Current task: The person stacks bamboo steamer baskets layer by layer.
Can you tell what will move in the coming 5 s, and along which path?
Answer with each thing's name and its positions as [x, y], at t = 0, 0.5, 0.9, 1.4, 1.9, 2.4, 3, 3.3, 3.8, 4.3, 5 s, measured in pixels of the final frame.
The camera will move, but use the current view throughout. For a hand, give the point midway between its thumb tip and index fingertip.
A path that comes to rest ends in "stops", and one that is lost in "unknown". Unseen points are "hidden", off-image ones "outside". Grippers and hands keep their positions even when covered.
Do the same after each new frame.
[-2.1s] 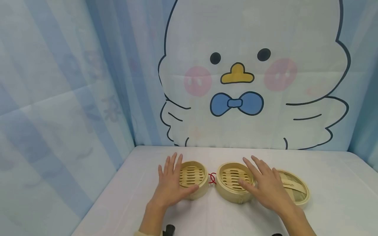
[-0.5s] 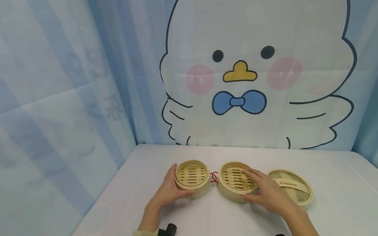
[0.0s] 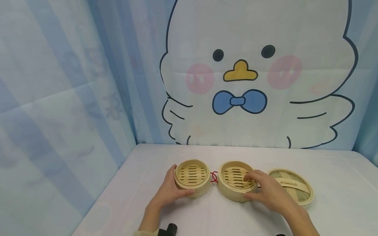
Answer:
bamboo steamer basket with red handles: [237, 180] [237, 179] [237, 179] [237, 178] [237, 170] [236, 165] [230, 164] [229, 163] [221, 162] [210, 160] [195, 162]
right hand: [242, 187] [244, 189] [244, 188] [243, 185] [244, 180] [243, 177] [239, 174] [238, 174] [230, 172] [219, 171] [203, 171]

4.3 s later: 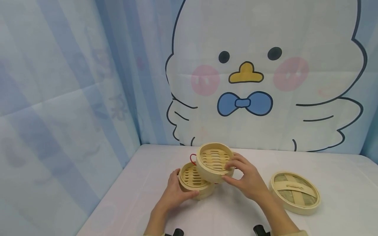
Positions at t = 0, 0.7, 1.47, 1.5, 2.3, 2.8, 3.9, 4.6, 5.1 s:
bamboo steamer basket with red handles: [215, 162] [200, 164] [196, 169] stops
left hand: [190, 178] [190, 178] [190, 180] [190, 180] [190, 179] [189, 179] [190, 180] [182, 172] [186, 167]
right hand: [224, 172] [208, 173] [204, 177] [204, 177] [202, 178] [200, 178] [200, 178] [210, 177] [221, 174]

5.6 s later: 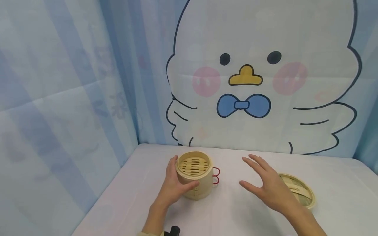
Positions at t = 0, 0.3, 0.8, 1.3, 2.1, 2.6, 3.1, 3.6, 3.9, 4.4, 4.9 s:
woven bamboo steamer lid: [294, 191] [294, 191] [294, 191] [294, 191] [294, 191] [290, 192] [290, 192] [290, 192] [290, 191] [287, 185] [283, 178]
right hand: [241, 169] [253, 169] [273, 169] [281, 175] [285, 187] [286, 187] [286, 187] [286, 188] [286, 187] [286, 179] [282, 173]

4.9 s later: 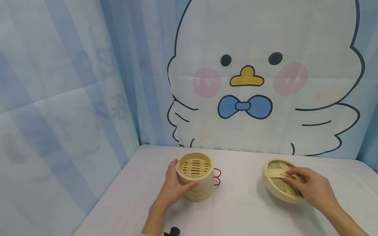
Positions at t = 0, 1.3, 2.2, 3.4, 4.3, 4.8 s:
woven bamboo steamer lid: [284, 180] [262, 166] [240, 156] [212, 154] [195, 159] [194, 162]
right hand: [284, 174] [264, 162] [244, 152] [215, 151] [197, 154] [194, 156]

